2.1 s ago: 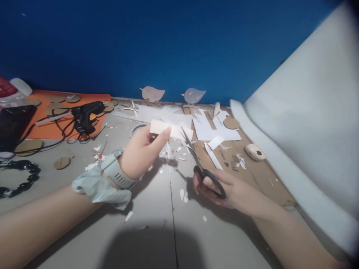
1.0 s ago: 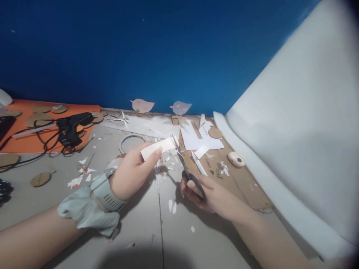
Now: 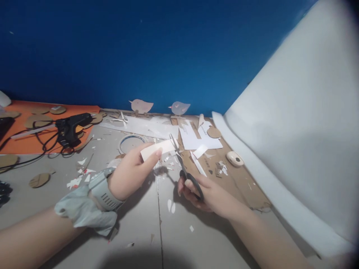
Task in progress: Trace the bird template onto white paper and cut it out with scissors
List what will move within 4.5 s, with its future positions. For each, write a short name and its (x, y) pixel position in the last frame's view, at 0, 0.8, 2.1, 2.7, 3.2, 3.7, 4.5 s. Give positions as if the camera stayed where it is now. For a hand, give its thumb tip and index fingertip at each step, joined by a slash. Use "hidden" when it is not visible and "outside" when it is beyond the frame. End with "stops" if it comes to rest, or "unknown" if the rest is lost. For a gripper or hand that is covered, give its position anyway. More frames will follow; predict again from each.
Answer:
strip of white paper: (157, 149) (158, 150) (158, 159) (160, 153) (164, 153) (165, 156) (165, 159)
left hand: (162, 150)/(159, 159) (164, 150)/(164, 156) (174, 170)/(168, 153) (166, 153)/(166, 163) (167, 152)/(163, 169) (167, 153)/(162, 171) (167, 155)/(164, 173)
right hand: (182, 179)/(180, 190) (181, 178)/(179, 190) (179, 183)/(182, 195) (179, 184)/(182, 194) (177, 187)/(177, 198) (176, 186)/(179, 199) (173, 187)/(175, 199)

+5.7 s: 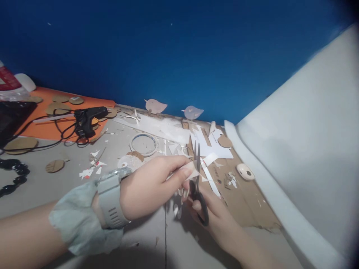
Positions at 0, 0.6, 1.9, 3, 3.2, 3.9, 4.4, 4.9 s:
black-handled scissors: (197, 181) (199, 182) (171, 143) (170, 143) (175, 141) (188, 163) (194, 167) (193, 170)
strip of white paper: (190, 170) (192, 175) (140, 134) (139, 133) (139, 133) (145, 137) (168, 157) (171, 162)
left hand: (192, 167)/(183, 185) (196, 171)/(187, 190) (139, 120)/(142, 131) (138, 119)/(141, 132) (138, 120)/(142, 131) (149, 126)/(149, 130) (174, 161)/(170, 153) (170, 165)/(174, 161)
right hand: (191, 197)/(184, 202) (193, 195)/(186, 203) (175, 153)/(175, 154) (173, 151)/(174, 154) (178, 153)/(177, 155) (197, 175)/(199, 174) (205, 180)/(209, 174) (202, 181)/(206, 177)

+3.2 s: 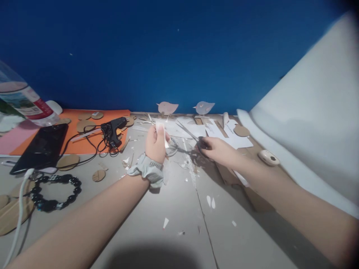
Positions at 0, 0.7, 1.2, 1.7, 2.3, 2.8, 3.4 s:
black-handled scissors: (196, 139) (213, 157) (218, 160) (218, 163) (220, 159) (234, 158) (225, 159)
strip of white paper: (164, 137) (172, 139) (196, 154) (197, 159) (195, 154) (194, 151) (207, 161)
left hand: (162, 125)/(166, 135) (174, 129)/(173, 132) (202, 157)/(195, 150) (198, 162)/(200, 157) (192, 152)/(192, 152) (198, 152)/(195, 155) (208, 162)/(210, 169)
right hand: (201, 149)/(200, 151) (224, 167)/(225, 166) (232, 171)/(236, 165) (229, 173)/(232, 168) (233, 169)/(235, 166) (226, 164)/(218, 165) (215, 168)/(212, 165)

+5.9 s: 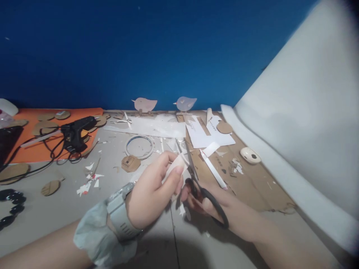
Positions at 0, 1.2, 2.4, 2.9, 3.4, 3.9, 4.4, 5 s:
left hand: (182, 165)/(181, 174) (180, 164)/(179, 174) (179, 159)/(172, 176) (180, 161)/(172, 177) (180, 161)/(172, 178) (179, 161)/(171, 179) (181, 162)/(170, 178) (176, 164)/(164, 178)
right hand: (194, 196)/(185, 201) (190, 192)/(189, 203) (189, 189)/(193, 203) (188, 190)/(191, 202) (187, 189)/(190, 201) (188, 189)/(192, 202) (189, 189)/(195, 202) (191, 190)/(193, 201)

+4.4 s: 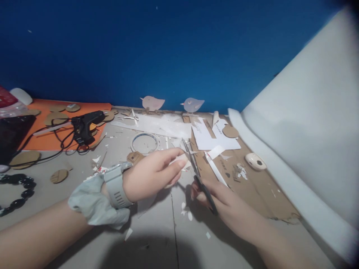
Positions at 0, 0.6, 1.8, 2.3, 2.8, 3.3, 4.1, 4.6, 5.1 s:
black-handled scissors: (197, 175) (196, 177) (213, 168) (216, 167) (201, 175) (197, 180) (194, 176) (196, 180) (198, 177)
strip of white paper: (181, 162) (177, 164) (180, 186) (185, 170) (179, 156) (176, 154) (177, 155) (174, 148) (175, 151)
left hand: (188, 160)/(176, 176) (183, 163)/(170, 175) (192, 194)/(180, 201) (195, 174)/(186, 181) (188, 164)/(186, 183) (184, 167)/(183, 181) (183, 165)/(182, 181) (183, 161)/(178, 179) (182, 162)/(178, 178)
right hand: (194, 188)/(199, 202) (195, 190)/(196, 201) (192, 184)/(193, 181) (195, 187)/(202, 183) (199, 192)/(197, 209) (201, 200)/(193, 214) (194, 193)/(188, 207) (198, 197)/(196, 210) (198, 197)/(192, 208)

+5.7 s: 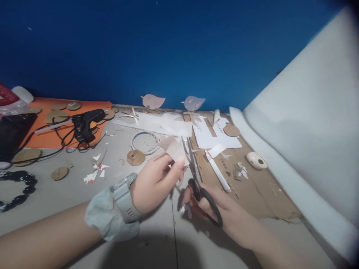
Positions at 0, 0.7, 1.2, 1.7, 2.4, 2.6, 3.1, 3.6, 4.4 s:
strip of white paper: (174, 150) (175, 150) (178, 148) (186, 139) (190, 140) (192, 139) (198, 140) (199, 142) (204, 146)
left hand: (182, 160)/(177, 178) (182, 160)/(178, 178) (185, 159)/(172, 179) (189, 160)/(183, 173) (181, 157)/(182, 172) (181, 157)/(180, 173) (182, 157)/(180, 174) (181, 157)/(172, 168) (183, 155)/(176, 168)
right hand: (195, 194)/(190, 206) (192, 191)/(192, 207) (192, 194)/(193, 205) (198, 188)/(192, 200) (190, 192)/(190, 204) (190, 191)/(191, 203) (188, 191)/(190, 203) (190, 188)/(193, 203) (189, 187)/(192, 203)

